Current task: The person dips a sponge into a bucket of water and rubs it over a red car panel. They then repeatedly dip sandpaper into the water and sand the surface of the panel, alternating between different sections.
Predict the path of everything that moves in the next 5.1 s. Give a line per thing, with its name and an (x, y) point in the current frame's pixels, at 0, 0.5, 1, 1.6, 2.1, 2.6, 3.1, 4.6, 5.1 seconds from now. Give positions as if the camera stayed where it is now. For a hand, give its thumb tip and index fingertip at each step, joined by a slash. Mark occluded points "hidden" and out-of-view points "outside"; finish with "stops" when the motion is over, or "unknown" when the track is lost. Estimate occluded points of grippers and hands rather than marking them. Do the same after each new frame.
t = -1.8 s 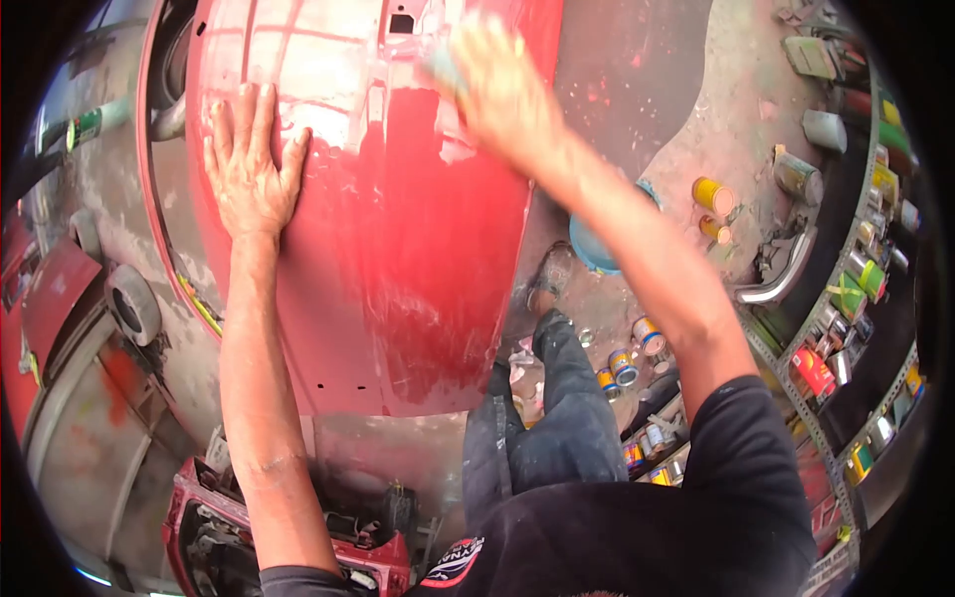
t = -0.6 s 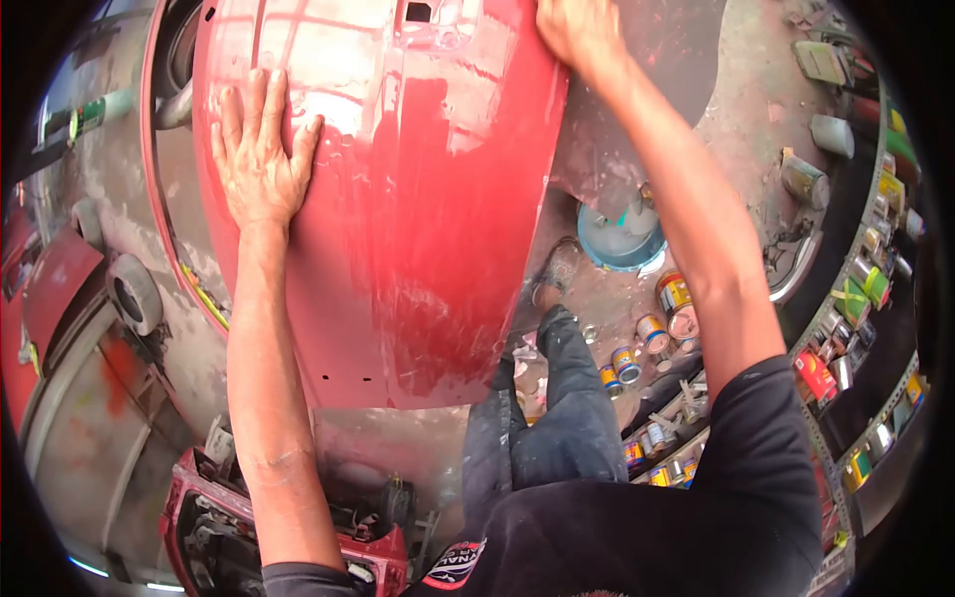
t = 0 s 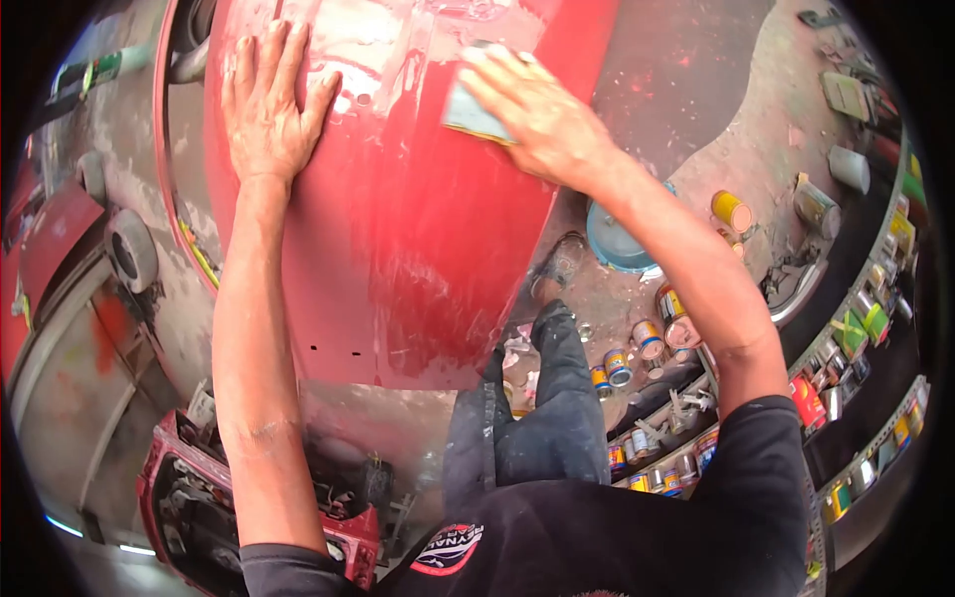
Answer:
grey sandpaper with yellow backing: (480, 101) (517, 88) (437, 211) (464, 72) (509, 128) (510, 191) (521, 186) (576, 48) (540, 64)
right hand: (502, 123)/(473, 74) (517, 109)/(507, 52) (455, 218)/(429, 182) (460, 100)/(458, 45) (499, 158)/(524, 103) (491, 205)/(536, 163) (500, 200)/(544, 158) (559, 49)/(555, 12) (527, 73)/(556, 38)

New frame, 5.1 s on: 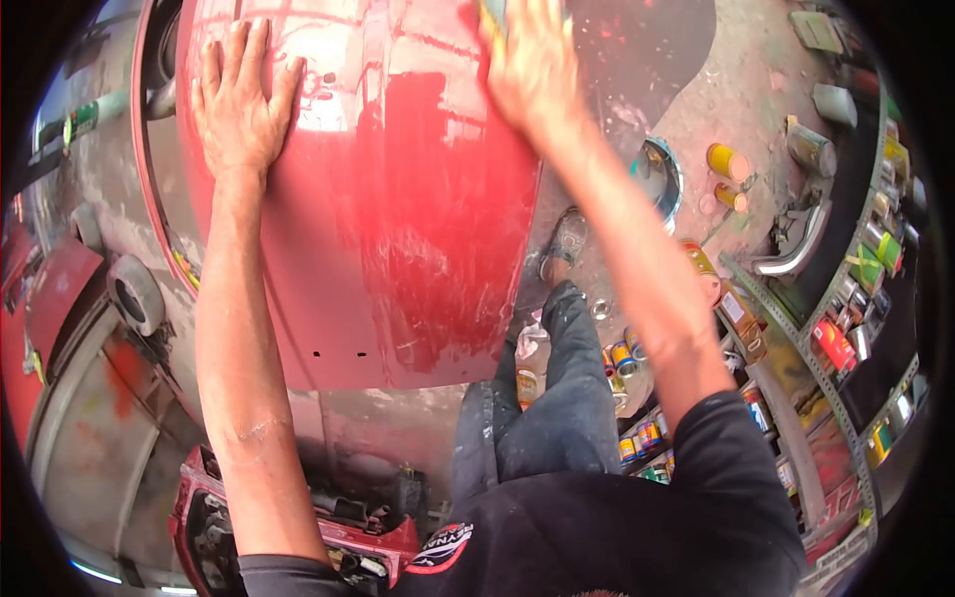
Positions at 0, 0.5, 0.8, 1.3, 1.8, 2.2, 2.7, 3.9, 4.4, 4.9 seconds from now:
grey sandpaper with yellow backing: (497, 21) (513, 92) (520, 29) (468, 34) (421, 32) (402, 87) (414, 39) outside outside outside
right hand: (485, 30)/outside (497, 110)/(529, 60) (511, 50)/(498, 8) (462, 55)/(474, 5) (416, 60)/(422, 13) (410, 100)/(399, 47) (412, 75)/(422, 16) outside outside outside

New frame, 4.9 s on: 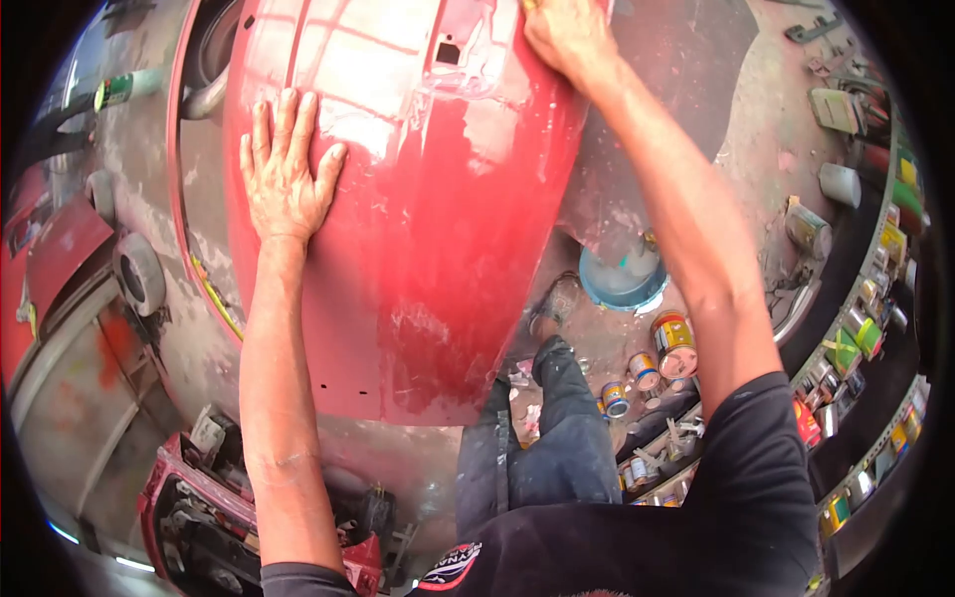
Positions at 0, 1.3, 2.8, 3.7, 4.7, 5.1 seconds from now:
grey sandpaper with yellow backing: (531, 6) (518, 30) (551, 31) (539, 123) (548, 104) (688, 64)
right hand: (521, 18)/outside (521, 44)/(497, 8) (540, 40)/(562, 5) (534, 134)/(555, 90) (539, 117)/(554, 75) (675, 60)/(681, 41)

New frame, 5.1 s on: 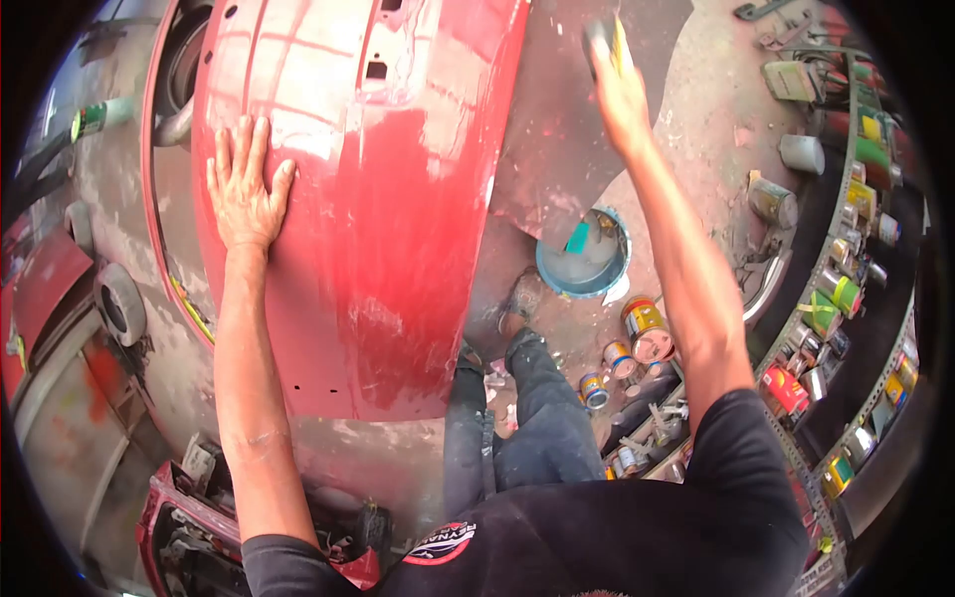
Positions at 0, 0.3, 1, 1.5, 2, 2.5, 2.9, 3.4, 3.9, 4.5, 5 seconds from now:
grey sandpaper with yellow backing: (606, 45) (618, 251) (622, 357) (729, 316) (789, 187) (748, 217) (682, 163) (684, 125) (628, 213) (585, 186) (557, 201)
left hand: (289, 160)/(265, 118) (286, 157)/(265, 113) (285, 155)/(259, 112) (388, 358)/(346, 338) (591, 446)/(573, 441) (575, 447)/(556, 441) (619, 413)/(602, 411) (644, 277)/(623, 282) (582, 270)/(567, 279) (558, 276)/(549, 283) (544, 284)/(534, 289)
right hand: (590, 43)/(600, 26) (596, 261)/(606, 233) (605, 373)/(606, 334) (726, 325)/(713, 303) (800, 194)/(793, 194) (754, 215)/(747, 209) (688, 161)/(673, 152) (685, 129)/(681, 123) (628, 217)/(629, 211) (588, 192)/(583, 184) (559, 202)/(560, 192)

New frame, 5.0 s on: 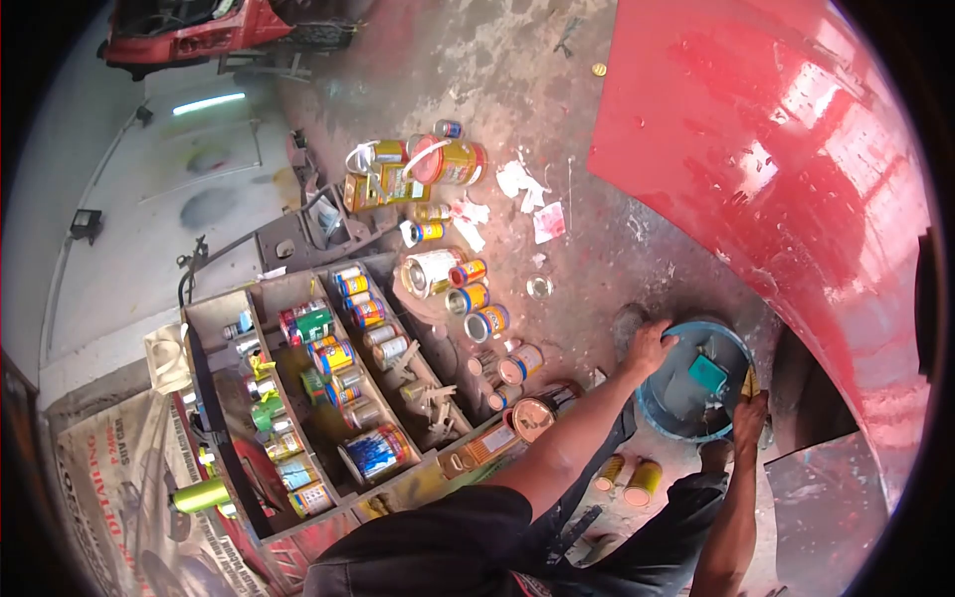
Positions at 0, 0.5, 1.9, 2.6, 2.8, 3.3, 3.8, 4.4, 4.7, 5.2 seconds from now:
grey sandpaper with yellow backing: (746, 387) (740, 365) (722, 431) hidden hidden (911, 358) hidden hidden hidden (897, 222)
blue plastic water bucket: (697, 381) (700, 346) stops
left hand: (674, 338)/(668, 319) (683, 310)/(678, 284) (685, 358)/(688, 348) unknown
right hand: (746, 391)/(752, 394) (749, 372)/(755, 348) (722, 421)/(718, 412) unknown

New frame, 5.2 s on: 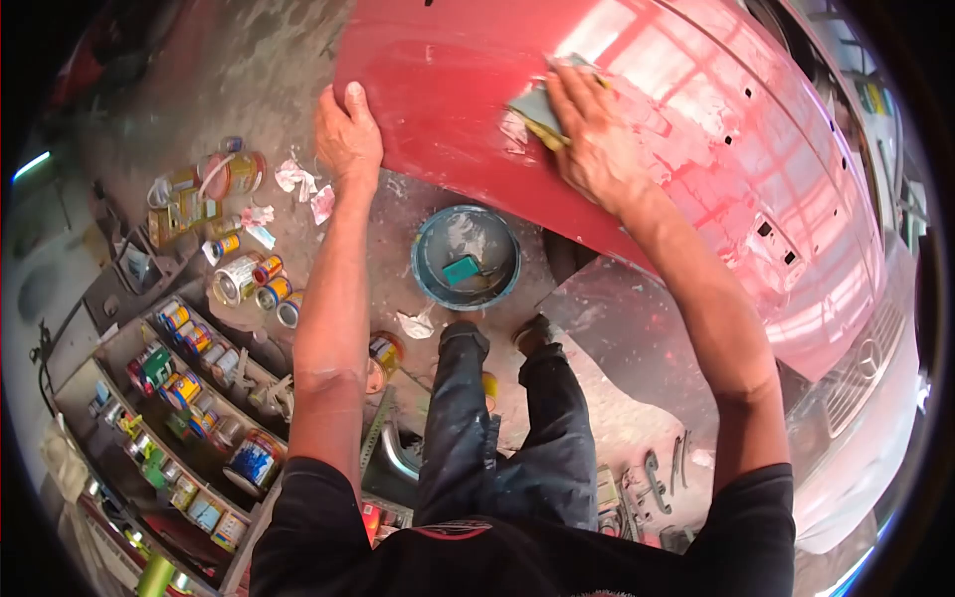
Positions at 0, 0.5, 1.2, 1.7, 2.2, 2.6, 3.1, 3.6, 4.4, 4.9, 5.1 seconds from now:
grey sandpaper with yellow backing: (546, 107) (504, 104) (529, 107) (528, 101) (496, 91) (489, 100) (549, 115) (562, 119) (638, 162) (585, 133) (523, 113)
right hand: (558, 138)/(548, 75) (522, 126)/(515, 69) (550, 133)/(546, 73) (547, 123)/(529, 69) (526, 117)/(503, 65) (509, 113)/(491, 59) (569, 134)/(560, 75) (576, 138)/(580, 86) (639, 171)/(637, 121) (598, 144)/(582, 89) (539, 126)/(529, 67)

